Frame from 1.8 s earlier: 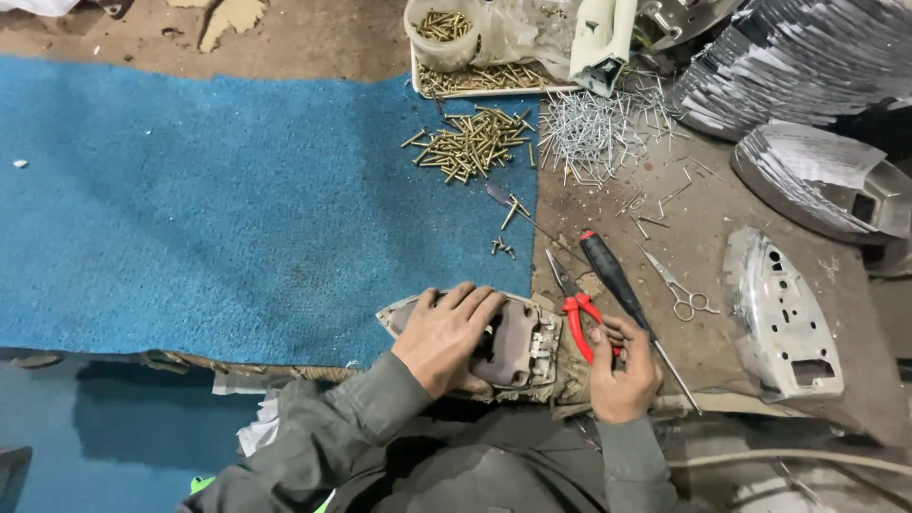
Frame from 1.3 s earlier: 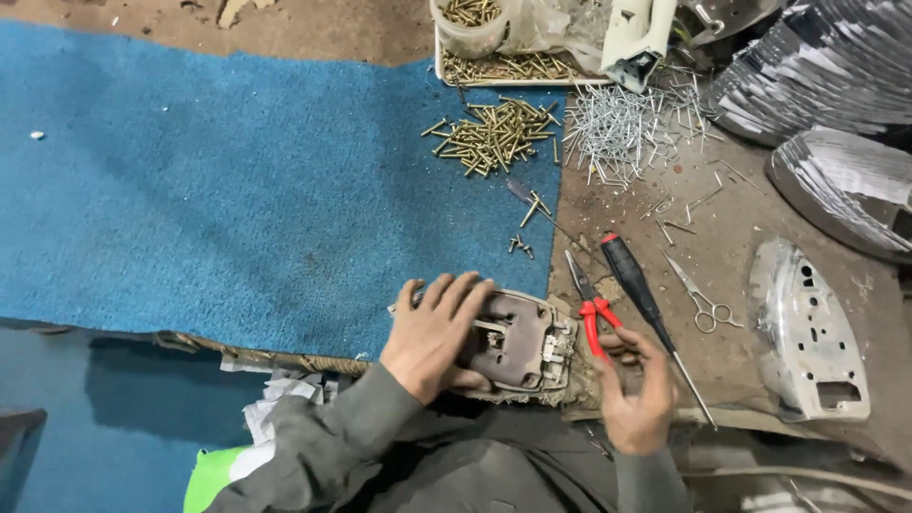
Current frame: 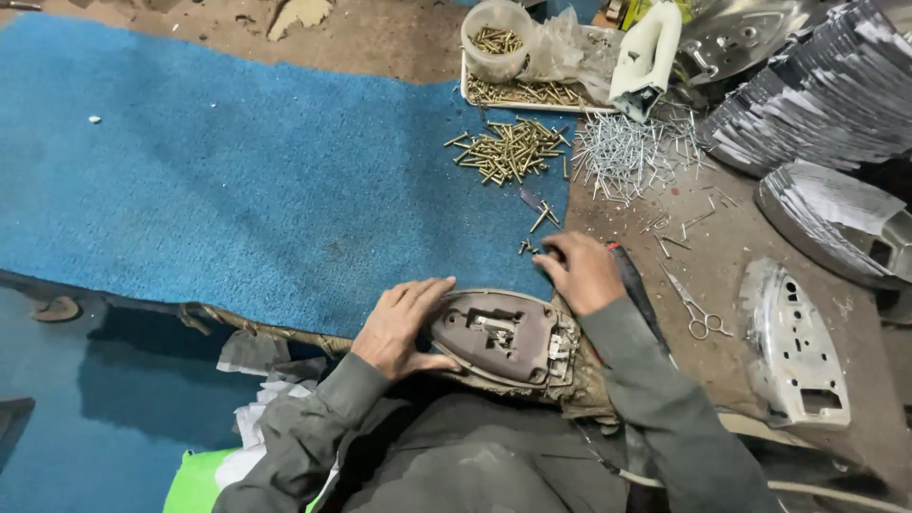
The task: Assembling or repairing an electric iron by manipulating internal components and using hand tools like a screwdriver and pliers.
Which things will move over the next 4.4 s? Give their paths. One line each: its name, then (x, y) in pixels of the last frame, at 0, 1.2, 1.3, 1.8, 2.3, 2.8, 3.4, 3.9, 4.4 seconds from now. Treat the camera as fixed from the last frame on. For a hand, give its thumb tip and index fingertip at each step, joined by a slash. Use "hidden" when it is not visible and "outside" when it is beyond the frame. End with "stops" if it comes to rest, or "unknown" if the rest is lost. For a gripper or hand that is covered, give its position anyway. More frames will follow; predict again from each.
brown cast iron pressure plate: (494, 335) (494, 313) (495, 311) (495, 318) (518, 340) (522, 333) (490, 335) stops
iron soleplate with terminals: (502, 343) (502, 326) (503, 325) (503, 330) (508, 347) (509, 339) (496, 344) stops
black screwdriver with red cap: (643, 302) (643, 302) (643, 302) (643, 302) (643, 302) (643, 302) (643, 302) (799, 315) (646, 376)
short silver screw: (537, 252) (554, 306) stops
short silver screw: (527, 245) (527, 245) (527, 245) (527, 245) (606, 326) (543, 377) stops
short silver screw: (522, 248) (522, 248) (522, 248) (522, 248) (522, 248) (522, 248) (522, 248) (463, 233) (475, 363)
left hand: (462, 374)/(457, 283) (474, 365)/(465, 276) (473, 364)/(463, 272) (474, 366)/(460, 268) (513, 391)/(533, 296) (516, 387)/(532, 294) (534, 328)/(530, 257) (462, 241)/(468, 230) (469, 368)/(482, 350)
right hand: (540, 259)/(545, 245) (556, 309)/(557, 303) (556, 312)/(559, 305) (558, 270)/(558, 261) (607, 324)/(600, 312) (549, 381)/(561, 379) (630, 356)/(644, 352) (737, 321)/(755, 309) (574, 367)/(614, 367)

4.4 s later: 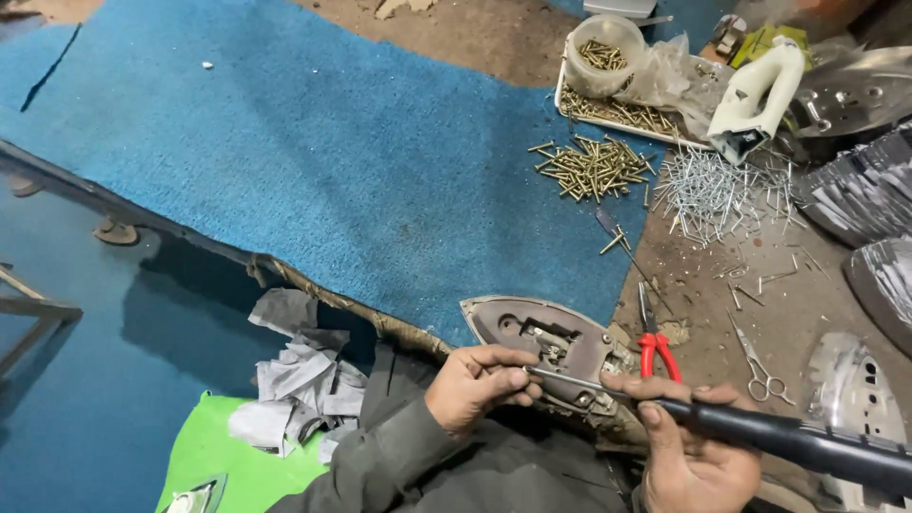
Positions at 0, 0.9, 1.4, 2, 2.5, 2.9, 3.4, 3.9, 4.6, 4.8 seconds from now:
iron soleplate with terminals: (544, 352) (544, 352) (540, 366) (527, 358) (530, 359) (533, 361) (551, 362) (548, 361) (531, 363) (531, 363)
black screwdriver with red cap: (741, 426) (739, 369) (607, 278) (562, 302) (568, 314) (575, 311) (785, 337) (762, 337) (594, 316) (559, 302)
short silver screw: (524, 370) (529, 330) (516, 327) stops
left hand: (524, 375)/(536, 359) (523, 336)/(537, 324) (499, 316)/(535, 314) (504, 344)/(511, 278) (503, 357)/(501, 279) (506, 359)/(508, 288) (504, 359)/(509, 301) stops
right hand: (649, 400)/(692, 409) (638, 357)/(687, 345) (567, 299)/(576, 280) (521, 316)/(539, 299) (517, 326)/(553, 279) (544, 320)/(548, 292) (686, 336)/(727, 321) (684, 342)/(720, 330) (543, 322)/(556, 316) (530, 322)/(535, 298)

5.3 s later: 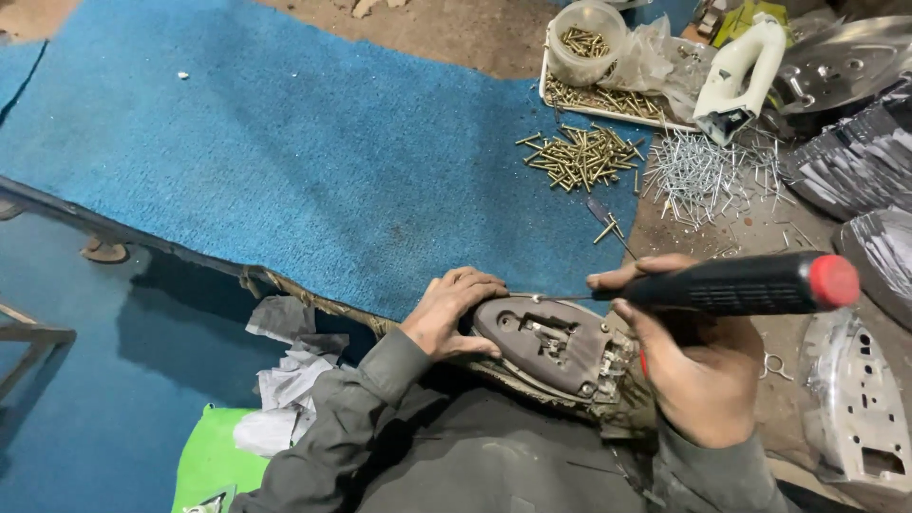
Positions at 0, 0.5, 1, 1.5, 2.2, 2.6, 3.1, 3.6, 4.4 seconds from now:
brown cast iron pressure plate: (543, 341) (556, 345) (567, 358) (568, 362) (555, 348) (532, 346) (521, 340) (531, 342) (517, 343)
iron soleplate with terminals: (547, 353) (559, 355) (567, 364) (567, 368) (554, 361) (530, 360) (521, 355) (533, 355) (524, 354)
black screwdriver with red cap: (691, 289) (861, 334) (756, 326) (701, 309) (669, 293) (571, 292) (561, 303) (560, 298) (553, 307)
short silver screw: (606, 328) (606, 328) (612, 327) (612, 327) (523, 325) (509, 322) (498, 318) (501, 318) hidden
short silver screw: (510, 296) (528, 267) (542, 244) stops
left hand: (502, 353)/(505, 289) (579, 285)/(593, 258) (596, 316)/(605, 323) (594, 318)/(601, 325) (485, 307)/(521, 310) (483, 316)/(511, 315) (497, 346)/(493, 287) (498, 346)/(493, 288) (517, 364)/(509, 296)
right hand: (615, 302)/(638, 272) (782, 324)/(838, 310) (700, 333)/(731, 315) (666, 332)/(660, 304) (600, 310)/(621, 292) (532, 309)/(530, 292) (524, 313)/(524, 299) (556, 319)/(581, 270) (517, 316)/(520, 306)

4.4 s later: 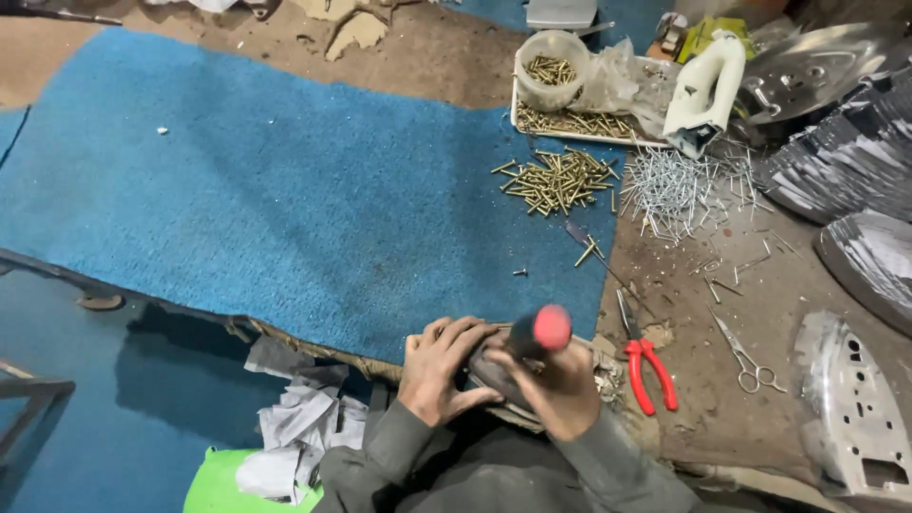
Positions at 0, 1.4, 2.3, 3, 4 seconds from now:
brown cast iron pressure plate: (502, 373) (501, 362) (531, 364) stops
iron soleplate with terminals: (509, 385) (511, 375) (538, 375) stops
black screwdriver with red cap: (530, 338) (532, 349) (740, 458) (639, 461) (703, 471)
right hand: (495, 350)/(498, 339) (499, 358)/(504, 336) (665, 439)/(692, 439) (604, 447)/(601, 436) (608, 429)/(642, 410)

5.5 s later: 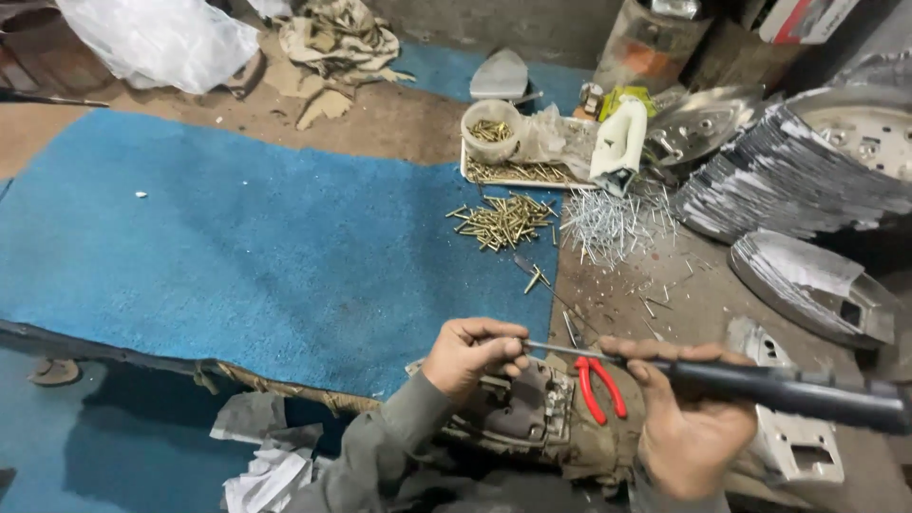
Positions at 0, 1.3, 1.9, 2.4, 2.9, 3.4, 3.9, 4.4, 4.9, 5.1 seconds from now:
brown cast iron pressure plate: (506, 400) (511, 402) (508, 395) (508, 396) (506, 401) (505, 396) (495, 385) (493, 386) (492, 391) (502, 381)
black screwdriver with red cap: (727, 382) (648, 305) (623, 321) (622, 316) (608, 319) (611, 337) (603, 328) (591, 325) (616, 320) (596, 307)
short silver screw: (524, 343) (548, 349) (546, 353) (543, 354) (545, 359) (545, 358) (544, 369) (552, 397) (553, 363) (561, 363)
left hand: (520, 343)/(525, 332) (546, 356)/(556, 362) (535, 351)/(551, 358) (534, 352)/(549, 358) (533, 352)/(552, 357) (536, 354)/(554, 358) (474, 424)/(454, 342) (475, 429)/(452, 344) (480, 425)/(454, 348) (483, 417)/(471, 336)
right hand: (636, 364)/(682, 357) (593, 320)/(609, 307) (579, 334)/(588, 323) (576, 332)/(580, 325) (565, 345)/(576, 317) (559, 348)/(591, 316) (607, 331)/(643, 263) (582, 341)/(587, 298) (592, 277)/(594, 265) (569, 280)/(575, 273)

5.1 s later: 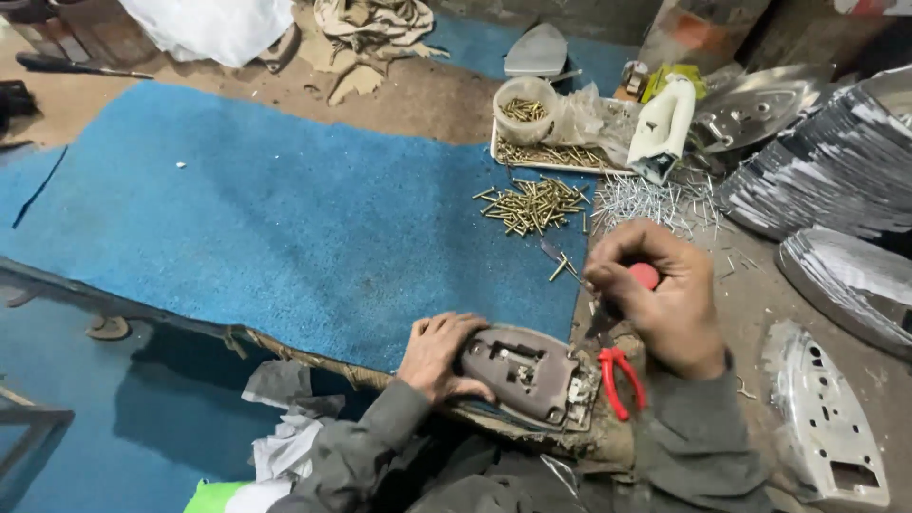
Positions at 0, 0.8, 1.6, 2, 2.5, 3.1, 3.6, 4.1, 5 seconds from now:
brown cast iron pressure plate: (516, 370) (527, 365) (539, 375) (539, 375) (539, 375) (539, 375) (539, 375) (547, 383) (523, 369)
iron soleplate with terminals: (522, 380) (533, 373) (537, 379) (537, 379) (537, 379) (537, 379) (537, 379) (540, 384) (526, 373)
black screwdriver with red cap: (616, 299) (655, 293) (637, 292) (632, 279) (650, 294) (670, 334) (660, 297) (680, 309) (659, 291)
short silver screw: (573, 355) (577, 319) hidden hidden hidden (599, 322) (585, 325) hidden hidden
left hand: (493, 405)/(486, 322) (506, 392)/(492, 314) (610, 340)/(632, 282) (626, 329)/(597, 304) (617, 341)/(617, 306) (572, 311)/(578, 304) (504, 348)/(514, 328) (617, 338)/(603, 335) (612, 341)/(619, 332)
right hand: (588, 269)/(596, 263) (633, 239)/(644, 257) (654, 259)/(687, 264) (614, 300)/(663, 257) (655, 298)/(655, 250) (614, 332)/(619, 324) (620, 323)/(615, 295) (617, 314)/(657, 285) (638, 310)/(646, 238)

